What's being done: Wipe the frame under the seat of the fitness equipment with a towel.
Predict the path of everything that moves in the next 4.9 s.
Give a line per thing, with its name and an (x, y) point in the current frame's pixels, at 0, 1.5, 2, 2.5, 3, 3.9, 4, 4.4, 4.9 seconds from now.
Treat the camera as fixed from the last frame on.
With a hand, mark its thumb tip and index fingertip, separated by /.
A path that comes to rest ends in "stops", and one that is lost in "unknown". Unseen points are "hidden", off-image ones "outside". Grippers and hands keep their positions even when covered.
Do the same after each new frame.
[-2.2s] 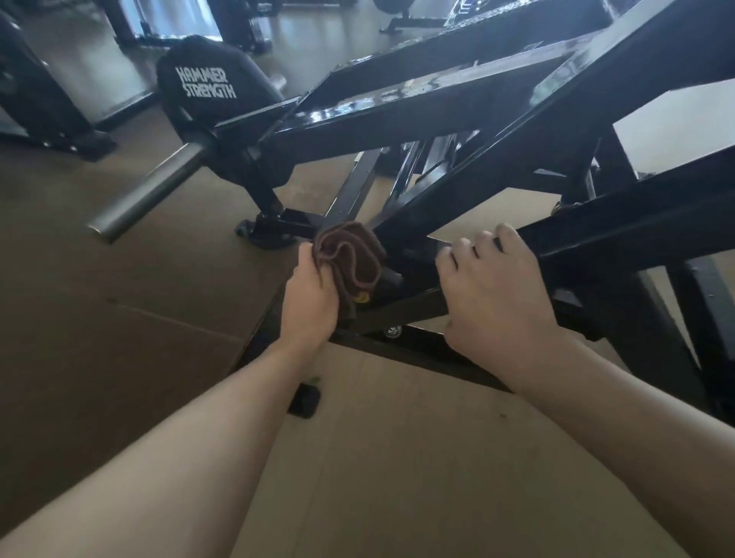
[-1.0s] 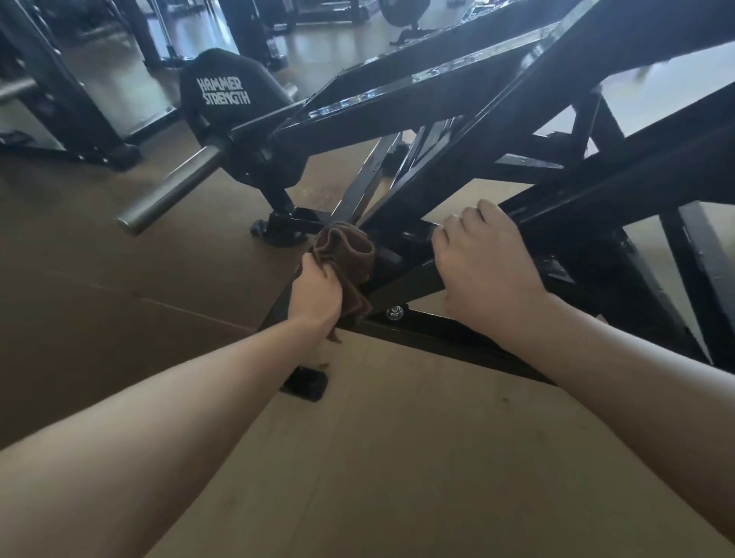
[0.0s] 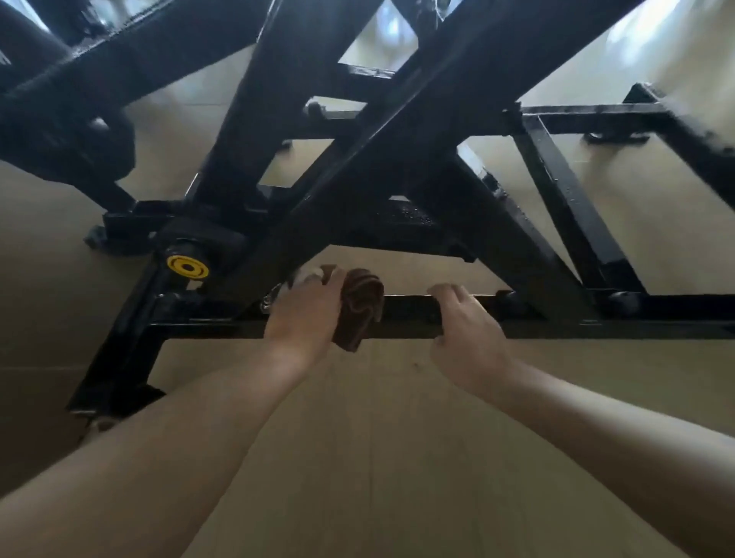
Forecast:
brown towel: (354, 303) (423, 312) (349, 307) (425, 310) (335, 301) (366, 234) (361, 236) (394, 233) (354, 245)
left hand: (335, 305)/(338, 262) (295, 360)/(298, 289) (276, 356)/(293, 291) (302, 357)/(296, 288) (295, 365)/(302, 279) (305, 359)/(311, 282) stops
right hand: (442, 333)/(426, 287) (442, 319)/(437, 290) (309, 344)/(307, 285) (444, 326)/(436, 291) (317, 332)/(299, 290) (381, 254)/(361, 217) (374, 253)/(356, 217) (435, 261)/(423, 208) (386, 264)/(368, 220)

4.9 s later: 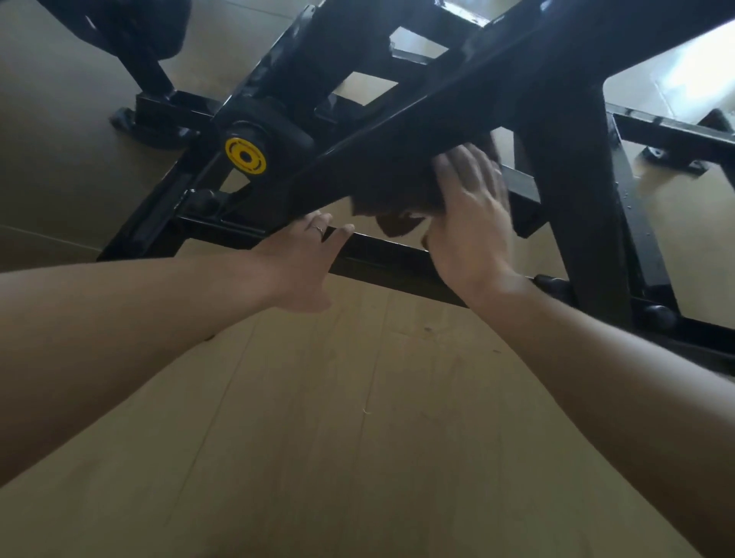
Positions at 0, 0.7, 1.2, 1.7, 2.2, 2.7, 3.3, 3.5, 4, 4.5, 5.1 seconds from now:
brown towel: (416, 184) (446, 193) (406, 203) (685, 262) (605, 136) (632, 291) (613, 158) (620, 240) (609, 268) (619, 283) (633, 295)
left hand: (326, 293)/(349, 217) (331, 288)/(350, 218) (347, 286)/(359, 216) (599, 196)/(554, 169) (577, 198)/(564, 151) (631, 167)/(559, 136) (629, 168)/(573, 143) (595, 270)/(590, 227) (583, 256)/(595, 189) (618, 276)/(599, 199) (626, 288)/(606, 201)
right hand: (447, 211)/(436, 162) (485, 213)/(475, 162) (449, 205)/(424, 186) outside (639, 132)/(636, 69) (649, 263)/(636, 251) (649, 151)/(623, 127) (653, 219)/(625, 209) (660, 230)/(624, 216) (656, 273)/(630, 266) (648, 299)/(627, 284)

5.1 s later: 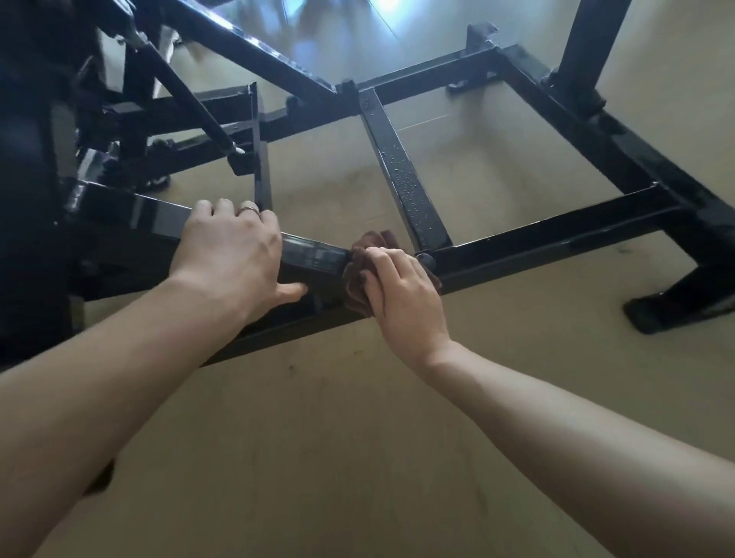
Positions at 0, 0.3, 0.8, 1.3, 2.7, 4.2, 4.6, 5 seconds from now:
brown towel: (370, 268) (392, 241) (418, 266) (416, 254) (480, 230) (580, 212) (564, 224) (555, 223)
left hand: (320, 283)/(259, 228) (360, 289)/(319, 246) (357, 287)/(326, 245) (383, 286)/(352, 252) (386, 286)/(360, 254) (514, 277)/(502, 231) (513, 275)/(497, 238) (506, 276)/(495, 239)
right hand: (369, 270)/(372, 257) (403, 200)/(401, 200) (394, 247)/(405, 251) (407, 267)/(411, 252) (448, 255)/(458, 254) (562, 241)/(555, 222) (541, 254)/(540, 223) (546, 242)/(542, 224)

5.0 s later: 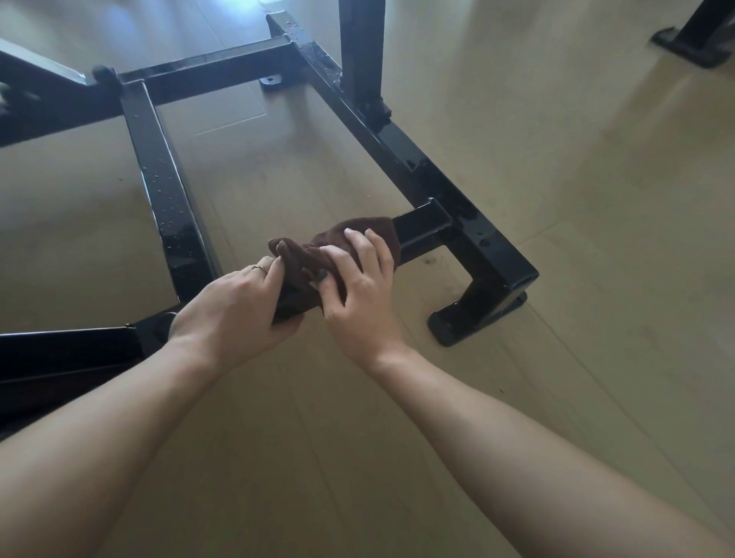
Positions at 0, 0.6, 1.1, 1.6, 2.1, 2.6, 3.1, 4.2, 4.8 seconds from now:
brown towel: (335, 251) (400, 223) (367, 243) (405, 227) (430, 216) (447, 251) (408, 206) (390, 173) (490, 257)
right hand: (326, 274)/(324, 253) (379, 225)/(379, 204) (345, 258)/(339, 240) (383, 237)/(381, 226) (415, 222)/(415, 196) (458, 248)/(455, 216) (409, 165)/(404, 150) (392, 155)/(398, 140) (502, 220)/(522, 245)

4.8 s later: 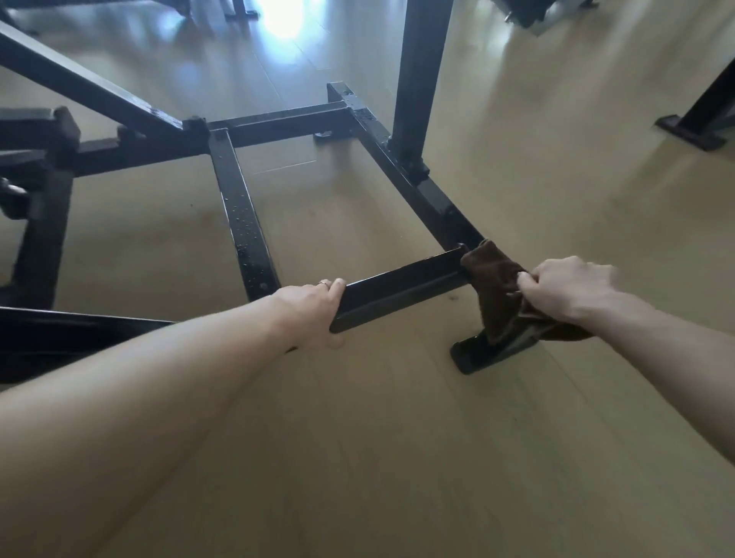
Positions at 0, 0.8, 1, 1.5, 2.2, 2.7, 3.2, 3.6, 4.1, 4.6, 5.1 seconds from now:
brown towel: (511, 297) (276, 302) (274, 299) (260, 251) (250, 259) (240, 195) (253, 248) (240, 199) (248, 272) (176, 370) outside
left hand: (345, 335)/(336, 291) (267, 350)/(207, 342) (264, 347)/(215, 332) (267, 344)/(212, 325) (259, 341)/(214, 330) (251, 352)/(212, 342) (245, 358)/(210, 346) (246, 340)/(209, 346) (258, 345)/(221, 325) (84, 435)/(78, 363) outside
right hand: (522, 267)/(538, 289) (263, 317)/(260, 289) (254, 311)/(253, 283) (239, 257)/(240, 233) (239, 271)/(230, 244) (227, 221)/(217, 200) (236, 270)/(226, 245) (228, 222)/(217, 206) (261, 283)/(240, 259) (70, 338)/(37, 357) outside

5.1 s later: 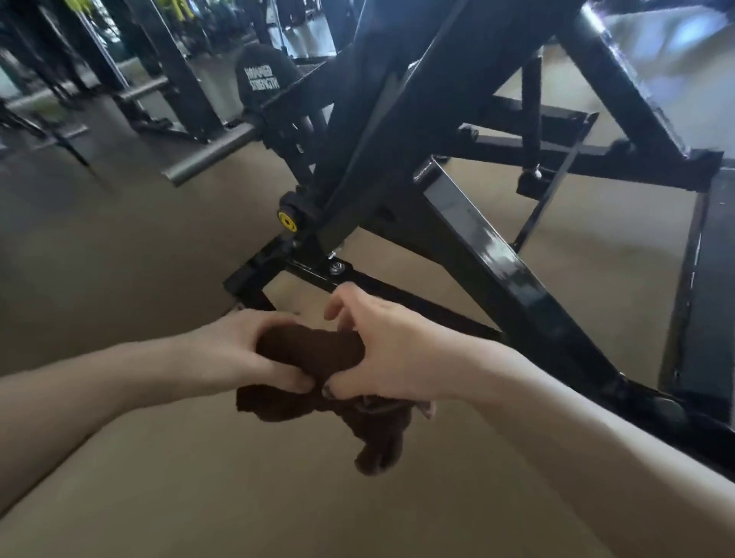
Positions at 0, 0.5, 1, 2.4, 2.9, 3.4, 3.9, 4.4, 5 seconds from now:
brown towel: (327, 380) (317, 345) (249, 286) (286, 232) (285, 233) (253, 222) (273, 237) (271, 240) (285, 230)
left hand: (320, 397)/(331, 360) (307, 331)/(326, 309) (252, 268)/(259, 265) (302, 236)/(307, 217) (296, 241)/(304, 215) (244, 219)/(244, 208) (261, 260)/(274, 240) (263, 267)/(274, 236) (273, 252)/(286, 229)
right hand: (327, 387)/(322, 319) (310, 358)/(322, 326) (277, 272)/(273, 228) (306, 225)/(329, 199) (299, 222)/(316, 198) (277, 207)/(292, 223) (285, 206)/(296, 221) (285, 206)/(298, 220) (280, 212)/(294, 220)

